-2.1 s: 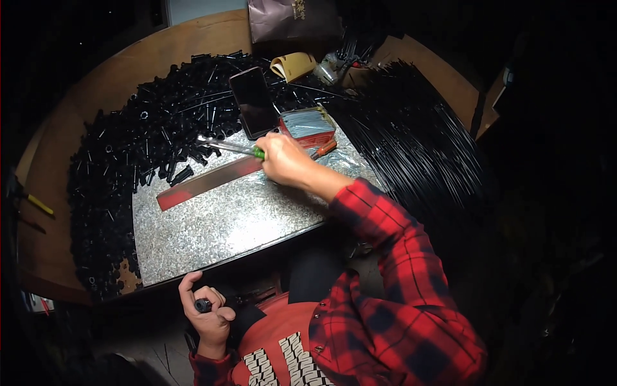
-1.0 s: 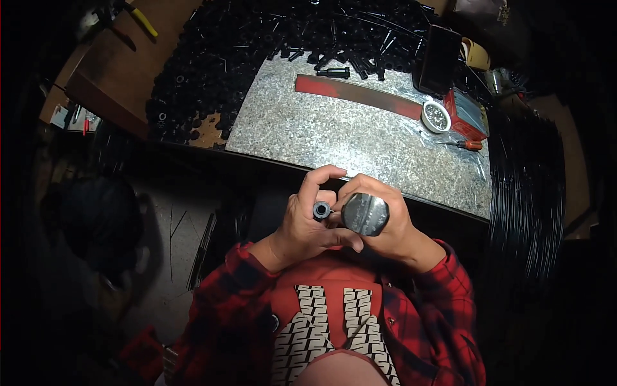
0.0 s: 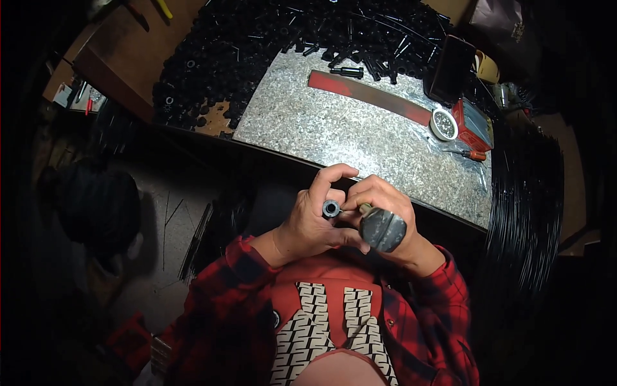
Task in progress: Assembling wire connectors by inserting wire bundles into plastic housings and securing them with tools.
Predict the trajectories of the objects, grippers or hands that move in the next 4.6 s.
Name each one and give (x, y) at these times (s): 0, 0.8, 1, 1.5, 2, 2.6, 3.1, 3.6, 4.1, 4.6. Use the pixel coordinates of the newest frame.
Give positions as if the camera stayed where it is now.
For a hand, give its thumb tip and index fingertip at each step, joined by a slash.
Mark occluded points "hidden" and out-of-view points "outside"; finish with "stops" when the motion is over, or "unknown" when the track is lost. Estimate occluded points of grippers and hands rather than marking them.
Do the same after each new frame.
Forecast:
green-handled pincers: (376, 224) (356, 172) (350, 202) (354, 203) (357, 204) (370, 214) (407, 181) (454, 174) stops
black plastic housing assembly: (331, 208) (290, 193) (270, 182) (294, 186) (299, 187) (295, 192) (243, 161) hidden hidden hidden
left hand: (369, 248)/(353, 168) (338, 237)/(310, 153) (310, 219)/(289, 143) (339, 221)/(315, 155) (347, 215)/(319, 155) (344, 217)/(322, 158) (263, 151)/(244, 112) (30, 173)/(46, 145) (217, 187)/(209, 182) (231, 167)/(234, 160)
right hand: (351, 216)/(351, 205) (346, 223)/(356, 193) (378, 227)/(368, 187) (391, 210)/(369, 181) (397, 211)/(375, 181) (397, 228)/(377, 197) (395, 209)/(400, 173) (511, 147)/(516, 136) (542, 180)/(541, 177) (512, 222)/(518, 224)

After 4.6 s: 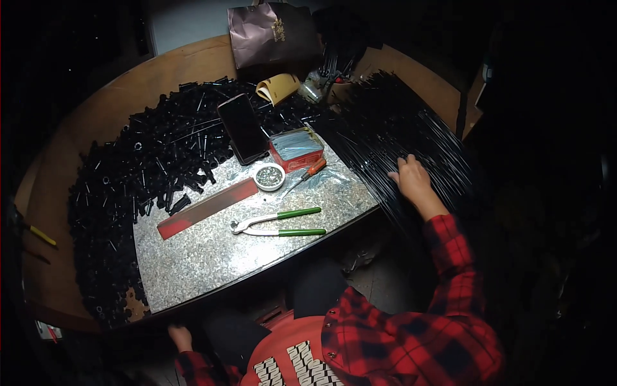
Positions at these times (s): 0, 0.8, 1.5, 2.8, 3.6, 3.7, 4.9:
bundle of long black wires: hidden (406, 159) (437, 107) (211, 195) (160, 237) (158, 239) (147, 273)
left hand: (179, 323)/(177, 316) (202, 305)/(199, 307) (205, 308)/(201, 306) (188, 286)/(150, 261) (213, 257)/(145, 242) (204, 251)/(131, 250) (147, 250)/(142, 237)
right hand: (397, 172)/(403, 168) (400, 156)/(406, 156) (430, 98)/(430, 112) (241, 183)/(262, 203) (202, 261)/(201, 250) (201, 263)/(200, 251) (364, 159)/(366, 155)

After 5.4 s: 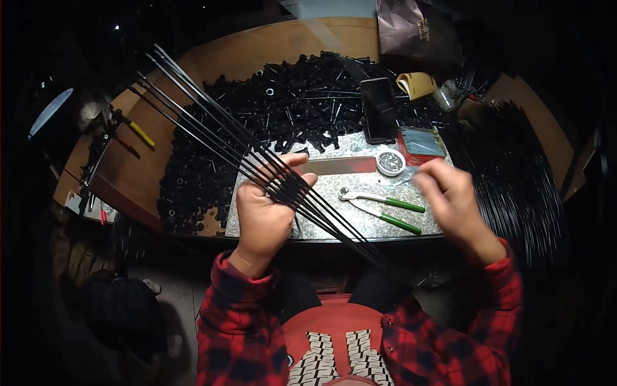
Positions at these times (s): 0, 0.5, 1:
bundle of long black wires: (270, 176) (267, 176) (282, 145)
left hand: (311, 177)/(306, 159) (306, 185)/(293, 154) (289, 119)/(294, 103)
right hand: (421, 179)/(422, 179) (347, 231)/(347, 231) (339, 234)/(334, 238)

